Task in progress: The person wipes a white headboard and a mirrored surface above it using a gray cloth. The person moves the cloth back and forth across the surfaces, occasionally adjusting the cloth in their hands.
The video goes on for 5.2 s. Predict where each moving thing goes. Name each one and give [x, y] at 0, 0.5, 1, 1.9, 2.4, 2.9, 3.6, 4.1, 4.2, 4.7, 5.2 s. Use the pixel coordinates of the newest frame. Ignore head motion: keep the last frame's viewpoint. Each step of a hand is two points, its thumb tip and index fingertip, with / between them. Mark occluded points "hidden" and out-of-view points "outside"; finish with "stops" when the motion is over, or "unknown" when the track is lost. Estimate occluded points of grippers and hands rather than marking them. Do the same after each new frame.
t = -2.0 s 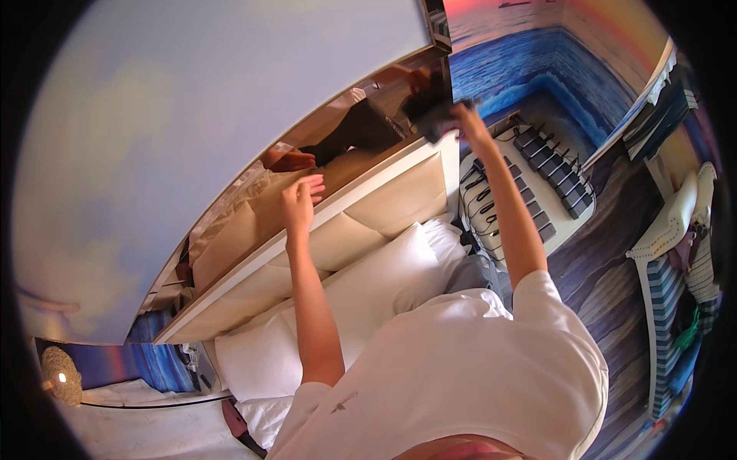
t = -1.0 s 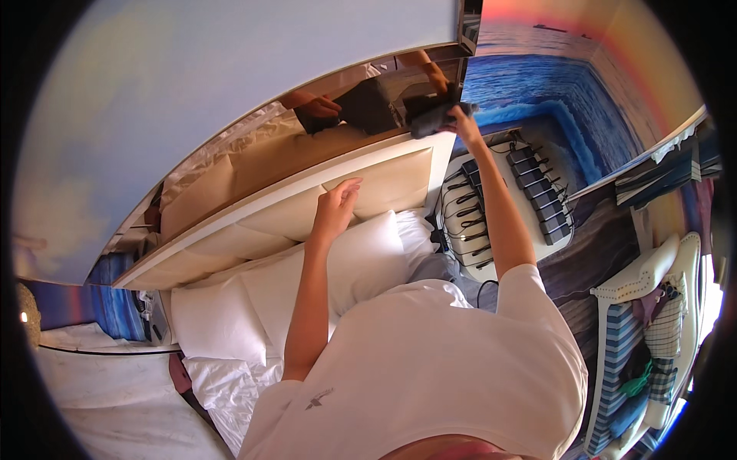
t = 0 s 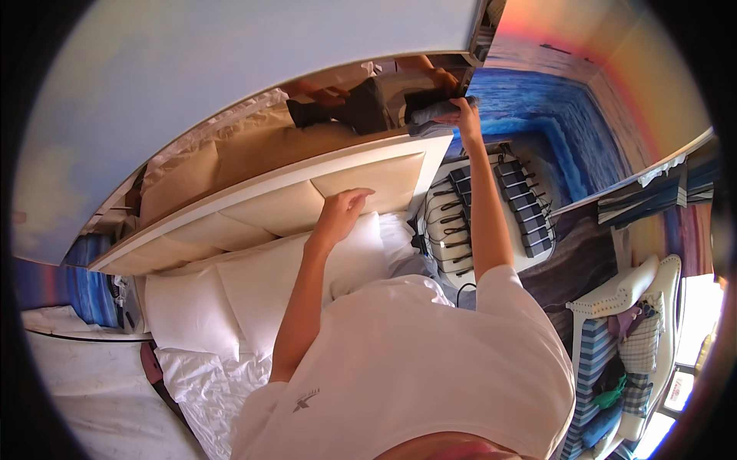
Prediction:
gray cloth: [440, 116] [437, 126] [439, 137] [456, 92] [457, 86] [428, 110] [397, 104] [351, 97] [358, 102] [317, 143] [310, 154]
left hand: [363, 197]/[370, 193] [363, 203]/[367, 198] [364, 216]/[368, 211] [368, 211]/[372, 207] [367, 211]/[372, 206] [359, 206]/[364, 200] [339, 216]/[346, 211] [354, 214]/[361, 206] [351, 215]/[357, 207] [278, 221]/[286, 212] [300, 233]/[308, 224]
right hand: [462, 98]/[453, 98] [458, 115]/[453, 110] [459, 116]/[448, 118] [469, 81]/[467, 76] [471, 81]/[465, 75] [445, 103]/[440, 95] [416, 87]/[405, 86] [376, 88]/[364, 87] [373, 98]/[361, 95] [321, 136]/[323, 126] [312, 152]/[314, 149]

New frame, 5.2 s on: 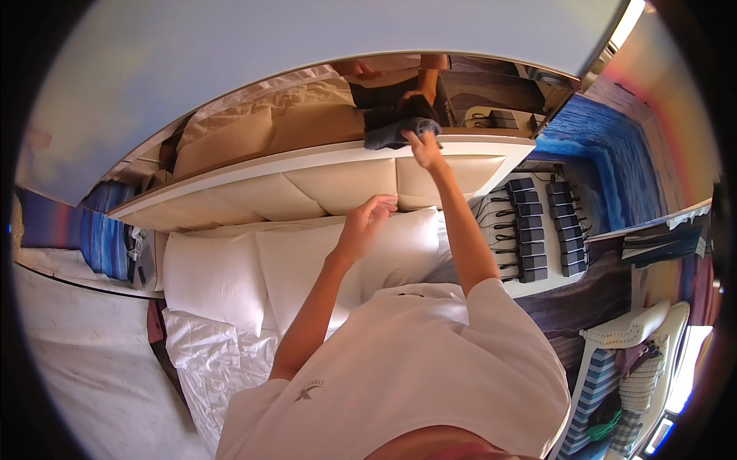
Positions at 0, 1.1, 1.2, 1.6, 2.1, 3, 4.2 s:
gray cloth: [400, 133] [475, 104] [445, 101] [402, 89] [371, 101] [392, 133] [476, 109]
left hand: [387, 209]/[394, 202] [439, 212]/[443, 205] [419, 209]/[424, 203] [359, 227]/[366, 220] [372, 228]/[378, 223] [444, 217]/[448, 212] [396, 222]/[403, 217]
right hand: [404, 132]/[403, 129] [488, 90]/[478, 98] [459, 84]/[445, 100] [426, 74]/[401, 80] [384, 95]/[370, 100] [385, 140]/[383, 141] [507, 100]/[489, 99]

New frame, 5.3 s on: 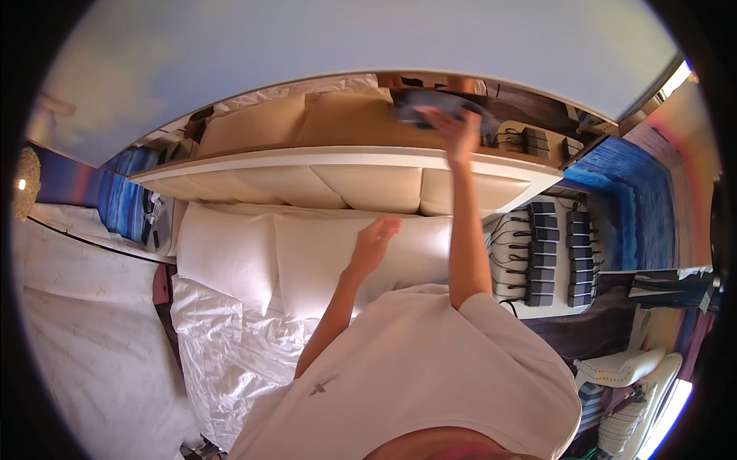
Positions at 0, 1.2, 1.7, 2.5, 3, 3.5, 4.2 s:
gray cloth: [440, 112] [569, 175] [442, 160] [350, 206] [391, 209] [390, 202] [383, 205]
left hand: [393, 226]/[399, 223] [471, 222]/[478, 222] [403, 226]/[412, 223] [313, 212]/[325, 201] [373, 204]/[369, 184] [377, 205]/[367, 186] [379, 183]/[374, 173]
right hand: [469, 108]/[450, 109] [579, 171]/[566, 167] [462, 150]/[459, 162] [367, 211]/[364, 215] [408, 208]/[407, 199] [407, 189]/[411, 166] [398, 198]/[403, 186]

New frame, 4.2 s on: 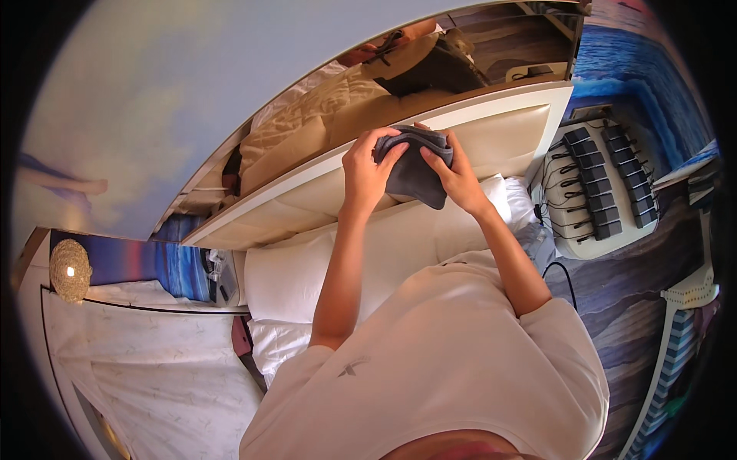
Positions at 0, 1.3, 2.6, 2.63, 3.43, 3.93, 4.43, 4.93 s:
gray cloth: [415, 162] [399, 197] [403, 232] [404, 234] [407, 234] [411, 234] [423, 227] [452, 175]
left hand: [402, 143]/[395, 135] [381, 159]/[373, 150] [397, 203]/[396, 204] [398, 205]/[396, 205] [397, 194]/[395, 196] [375, 202]/[373, 200] [395, 191]/[400, 193] [440, 131]/[440, 140]
right hand: [425, 150]/[426, 140] [420, 173]/[427, 181] [419, 189]/[396, 209] [419, 188]/[394, 208] [419, 183]/[388, 196] [412, 177]/[364, 201] [431, 172]/[382, 180] [494, 169]/[466, 147]

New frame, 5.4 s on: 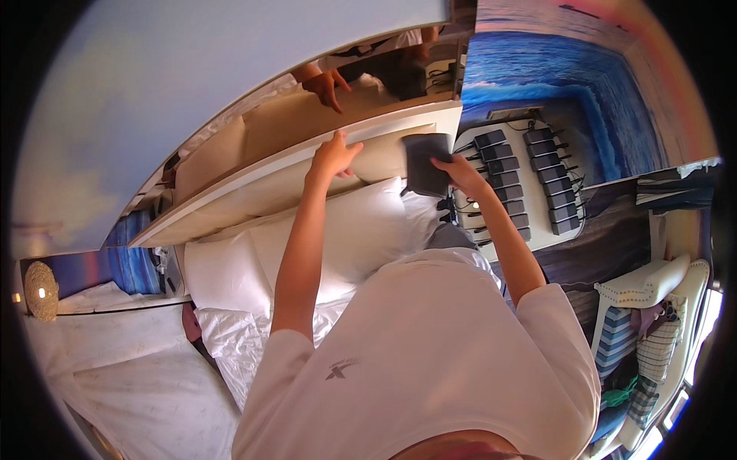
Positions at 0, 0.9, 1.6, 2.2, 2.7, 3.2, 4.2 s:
gray cloth: [426, 164] [387, 143] [434, 129] [465, 72] [312, 172] [314, 182] [366, 86]
left hand: [363, 148]/[347, 138] [308, 193]/[310, 186] [310, 199]/[314, 193] [341, 198]/[344, 194] [271, 188]/[273, 172] [295, 171]/[303, 164] [306, 184]/[318, 178]
right hand: [433, 168]/[430, 161] [404, 134]/[389, 131] [479, 124]/[456, 107] [441, 82]/[469, 74] [325, 140]/[320, 151] [350, 161]/[343, 128] [348, 103]/[359, 77]

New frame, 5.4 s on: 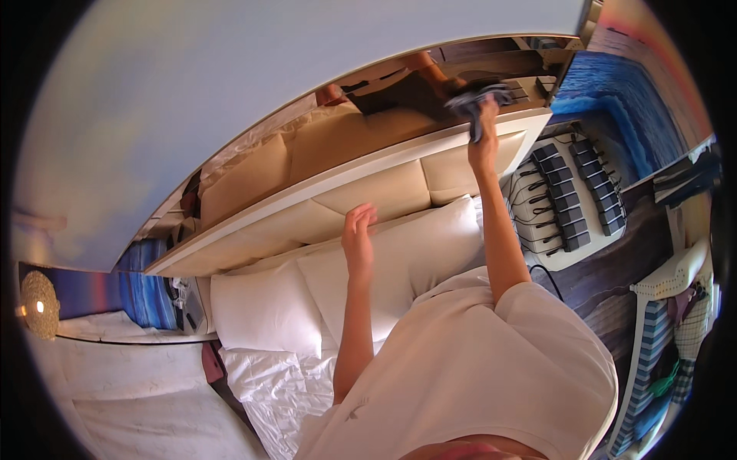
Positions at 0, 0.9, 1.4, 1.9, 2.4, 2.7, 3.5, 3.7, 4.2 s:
gray cloth: [478, 106] [492, 123] [459, 125] [500, 120] [471, 134] [543, 118] [457, 76] [346, 154] [382, 107]
left hand: [365, 213]/[373, 204] [439, 203]/[443, 197] [385, 228]/[392, 224] [399, 212]/[406, 209] [478, 175]/[481, 177] [451, 199]/[454, 204] [377, 241]/[383, 241] [382, 235]/[387, 235] [394, 228]/[398, 228]
right hand: [472, 120]/[481, 102] [484, 141]/[487, 125] [457, 135]/[455, 123] [496, 133]/[496, 119] [489, 152]/[479, 130] [540, 126]/[542, 111] [438, 114]/[441, 93] [359, 170]/[341, 154] [371, 131]/[363, 114]

